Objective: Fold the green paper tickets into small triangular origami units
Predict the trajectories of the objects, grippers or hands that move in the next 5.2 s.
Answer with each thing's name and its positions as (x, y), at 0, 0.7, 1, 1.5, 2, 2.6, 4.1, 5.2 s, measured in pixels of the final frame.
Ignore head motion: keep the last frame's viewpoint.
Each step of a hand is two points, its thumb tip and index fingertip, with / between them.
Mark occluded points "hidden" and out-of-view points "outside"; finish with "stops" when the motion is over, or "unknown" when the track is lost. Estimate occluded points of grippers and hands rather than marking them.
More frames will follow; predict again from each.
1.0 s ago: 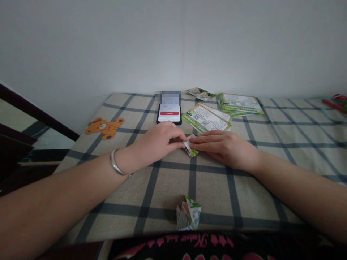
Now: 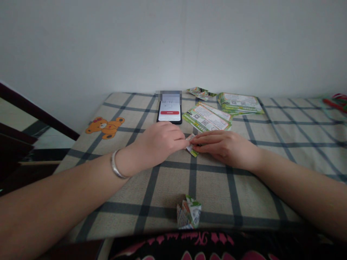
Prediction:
right hand: (204, 154)/(192, 153) (205, 150)/(199, 151) (209, 148)/(202, 151) (210, 148)/(204, 151) (205, 147)/(199, 144) (205, 148)/(199, 144) (204, 145)/(203, 146) (201, 147)/(200, 146)

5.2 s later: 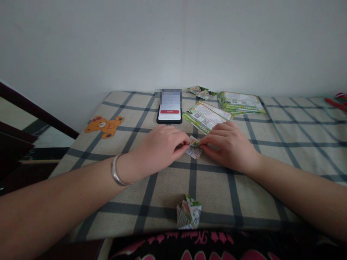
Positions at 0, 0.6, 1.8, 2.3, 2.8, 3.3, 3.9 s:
left hand: (188, 147)/(185, 147) (187, 147)/(178, 149) (185, 139)/(192, 133) (187, 144)/(182, 146) (187, 148)/(181, 148) stops
right hand: (201, 147)/(200, 146) (204, 146)/(209, 149) (204, 146)/(204, 147) (202, 147)/(200, 147) (203, 149)/(202, 150) (201, 148)/(200, 147) (201, 146)/(198, 143)

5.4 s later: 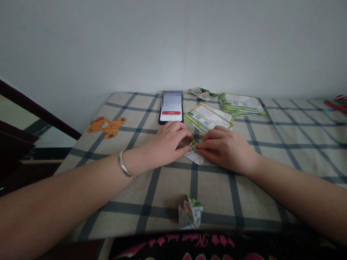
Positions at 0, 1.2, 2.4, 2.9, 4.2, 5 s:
left hand: (190, 148)/(191, 140) (189, 150)/(194, 148) (186, 156)/(188, 154) (184, 159)/(189, 156) (181, 156)/(191, 156) (177, 157)/(190, 156)
right hand: (200, 152)/(198, 150) (200, 150)/(197, 145) (203, 153)/(200, 152) (204, 152)/(199, 153) (209, 153)/(202, 154) (212, 153)/(203, 155)

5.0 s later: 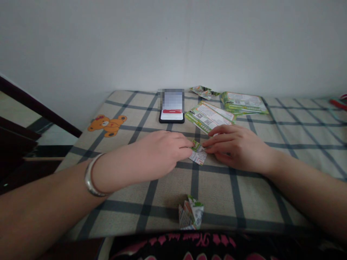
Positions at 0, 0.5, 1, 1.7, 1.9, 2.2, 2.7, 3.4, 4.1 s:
left hand: (178, 157)/(192, 156) (179, 153)/(187, 158) (179, 152)/(187, 157) (189, 151)/(202, 141) (188, 150)/(198, 139) (189, 154)/(193, 144) (193, 153)/(191, 149) (191, 149)/(197, 153) (192, 150)/(192, 151)
right hand: (214, 153)/(204, 155) (216, 152)/(206, 153) (216, 151)/(208, 154) (215, 148)/(208, 150) (215, 148)/(209, 150) (214, 149)/(207, 150) (207, 156)/(204, 151) (212, 151)/(202, 147) (210, 160)/(200, 157)

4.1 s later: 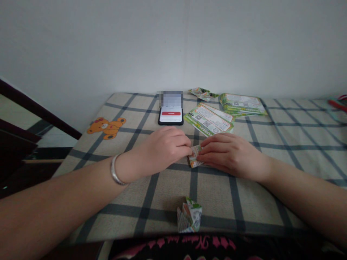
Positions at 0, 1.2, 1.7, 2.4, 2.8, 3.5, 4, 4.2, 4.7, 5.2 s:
small folded green and white paper ticket: (195, 156) (197, 153) (197, 150) (196, 148) (196, 148) (195, 148) (195, 150) (194, 152) stops
left hand: (189, 153)/(189, 154) (190, 158)/(189, 151) (189, 155)/(185, 152) (190, 151)/(182, 153) (190, 150)/(184, 152) (191, 150)/(187, 147) (190, 151)/(194, 142) (192, 153)/(193, 144) stops
right hand: (206, 164)/(197, 160) (207, 160)/(205, 156) (207, 156)/(211, 158) (205, 150)/(203, 145) (206, 149)/(202, 148) (205, 152)/(201, 151) (204, 155)/(199, 150) (204, 155)/(202, 152) (203, 153)/(200, 152) (204, 156)/(197, 154)

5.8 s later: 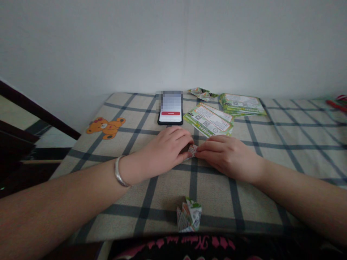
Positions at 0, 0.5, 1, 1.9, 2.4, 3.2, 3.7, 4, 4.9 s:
left hand: (191, 154)/(192, 144) (190, 158)/(191, 158) (185, 159)/(189, 162) (184, 159)/(186, 160) (181, 161)/(183, 162) (181, 163)/(184, 161) (182, 163)/(183, 162) (182, 164)/(182, 163) (187, 155)/(191, 150)
right hand: (202, 159)/(196, 157) (205, 156)/(201, 158) (207, 159)/(202, 157) (209, 159)/(203, 156) (208, 158)/(201, 157) (215, 156)/(205, 157) (218, 154)/(208, 157) (217, 156)/(207, 157) (202, 155)/(200, 152)

